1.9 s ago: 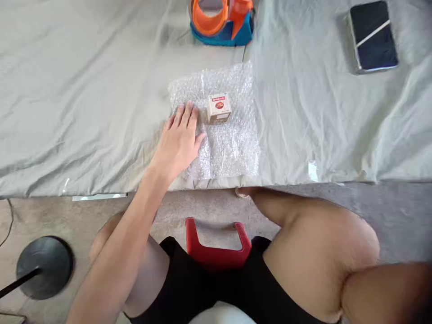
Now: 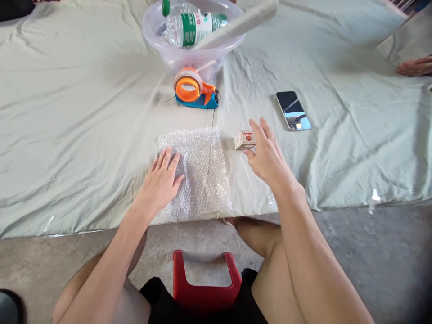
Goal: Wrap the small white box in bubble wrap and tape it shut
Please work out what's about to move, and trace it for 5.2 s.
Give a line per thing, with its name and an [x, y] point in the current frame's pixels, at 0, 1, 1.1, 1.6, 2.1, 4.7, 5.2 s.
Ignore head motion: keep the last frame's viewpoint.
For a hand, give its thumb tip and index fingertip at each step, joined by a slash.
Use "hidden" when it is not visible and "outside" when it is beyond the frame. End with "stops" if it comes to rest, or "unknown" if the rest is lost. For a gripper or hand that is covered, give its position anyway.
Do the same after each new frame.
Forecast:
left hand: [179, 174]/[178, 154] [171, 163]/[172, 147] [172, 164]/[172, 146] [172, 164]/[174, 145] [173, 164]/[174, 146] [177, 165]/[174, 143] [178, 165]/[178, 142]
right hand: [245, 144]/[243, 122] [207, 162]/[210, 142] [207, 162]/[209, 142] stops

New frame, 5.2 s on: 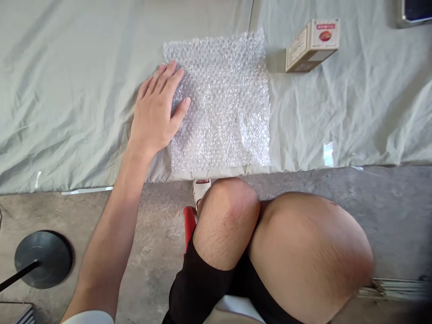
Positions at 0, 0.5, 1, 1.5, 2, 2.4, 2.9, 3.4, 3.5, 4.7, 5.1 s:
small white box with red label: [313, 46] [313, 46] [316, 34] [297, 45] [235, 78] [216, 78] [216, 76] [217, 78] [217, 78] [217, 78] [224, 69]
sheet of bubble wrap: [219, 103] [219, 103] [219, 103] [219, 103] [219, 103] [219, 103] [219, 103] [219, 103] [219, 103] [229, 104] [246, 80]
left hand: [192, 95]/[189, 61] [187, 97]/[189, 64] [184, 99]/[185, 72] [174, 96]/[184, 71] [177, 100]/[184, 72] [176, 101]/[179, 64] [182, 105]/[180, 74] [181, 103]/[183, 71] [181, 104]/[184, 68] [189, 102]/[184, 104] [210, 64]/[198, 88]

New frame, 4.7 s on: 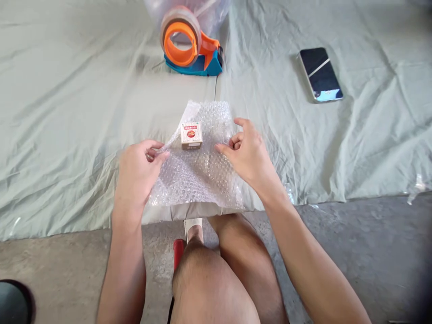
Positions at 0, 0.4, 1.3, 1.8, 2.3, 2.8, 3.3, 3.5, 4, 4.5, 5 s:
sheet of bubble wrap: [199, 157] [200, 154] [197, 145] [194, 149] [196, 152] [197, 158] [199, 158] [196, 148] [196, 137] [198, 106] [188, 109]
left hand: [169, 153]/[164, 154] [181, 133]/[171, 150] [189, 128]/[197, 133] [188, 126]/[178, 127] [194, 124]/[183, 113] [186, 143]/[198, 141] [193, 144]/[192, 125] [183, 131]/[194, 113] [193, 128]/[195, 122] [193, 117]/[177, 103] [189, 104]/[170, 85]
right hand: [217, 146]/[228, 121] [199, 129]/[197, 125] [198, 125]/[196, 112] [198, 130]/[195, 102] [196, 130]/[191, 112] [208, 140]/[191, 134] [206, 143]/[187, 116] [203, 137]/[187, 109] [197, 130]/[193, 121] [206, 123]/[206, 118] [198, 116]/[207, 115]

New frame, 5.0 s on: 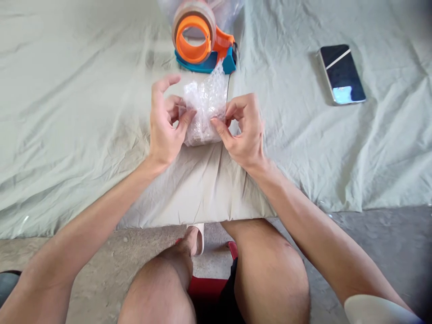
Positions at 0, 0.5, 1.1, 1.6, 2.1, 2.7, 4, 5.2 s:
sheet of bubble wrap: [204, 112] [203, 116] [204, 125] [203, 130] [205, 128] [205, 128] [207, 126] [205, 131]
left hand: [203, 105]/[182, 84] [192, 112]/[201, 111] [212, 142]/[205, 101] [208, 148]/[205, 108] [210, 146]/[202, 102] [207, 147]/[200, 107] [211, 139]/[213, 107] [220, 141]/[217, 126]
right hand: [211, 119]/[219, 117] [213, 120]/[200, 112] [213, 120]/[195, 111] [214, 119]/[198, 118] [202, 144]/[194, 112] [195, 145]/[195, 116] [220, 137]/[209, 119] [343, 205]/[361, 178]

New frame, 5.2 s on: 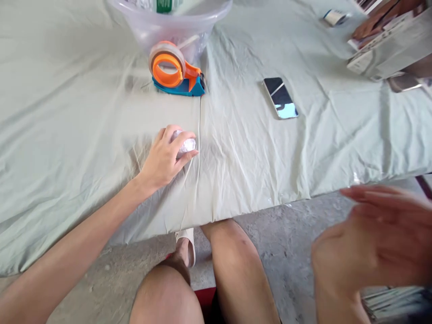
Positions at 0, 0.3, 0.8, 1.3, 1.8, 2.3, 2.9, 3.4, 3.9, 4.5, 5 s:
strip of clear tape: hidden hidden [280, 201] [285, 195] [237, 157] [186, 117] [178, 126] [177, 132] [178, 132] [177, 136] hidden
left hand: [197, 151]/[194, 138] [182, 147]/[196, 136] [179, 149]/[194, 135] [181, 148]/[181, 131] [182, 148]/[181, 133] [179, 147]/[182, 139] [186, 146]/[173, 115] [187, 147]/[171, 121] [187, 147]/[177, 135] stops
right hand: [287, 192]/[295, 171] [272, 216]/[293, 205] [266, 210]/[265, 208] [295, 203]/[298, 207] [237, 138]/[242, 130] [180, 98]/[179, 108] [175, 113]/[176, 121] [177, 123]/[177, 131] [177, 125]/[177, 131] [179, 129]/[177, 137] [197, 144]/[170, 140]

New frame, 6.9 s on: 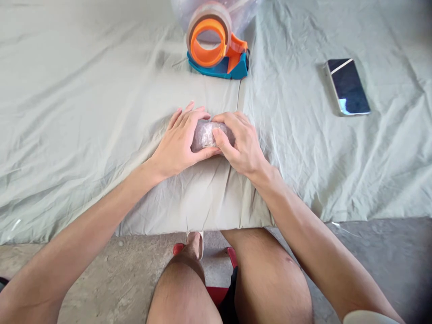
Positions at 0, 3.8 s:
sheet of bubble wrap: [211, 135] [218, 110]

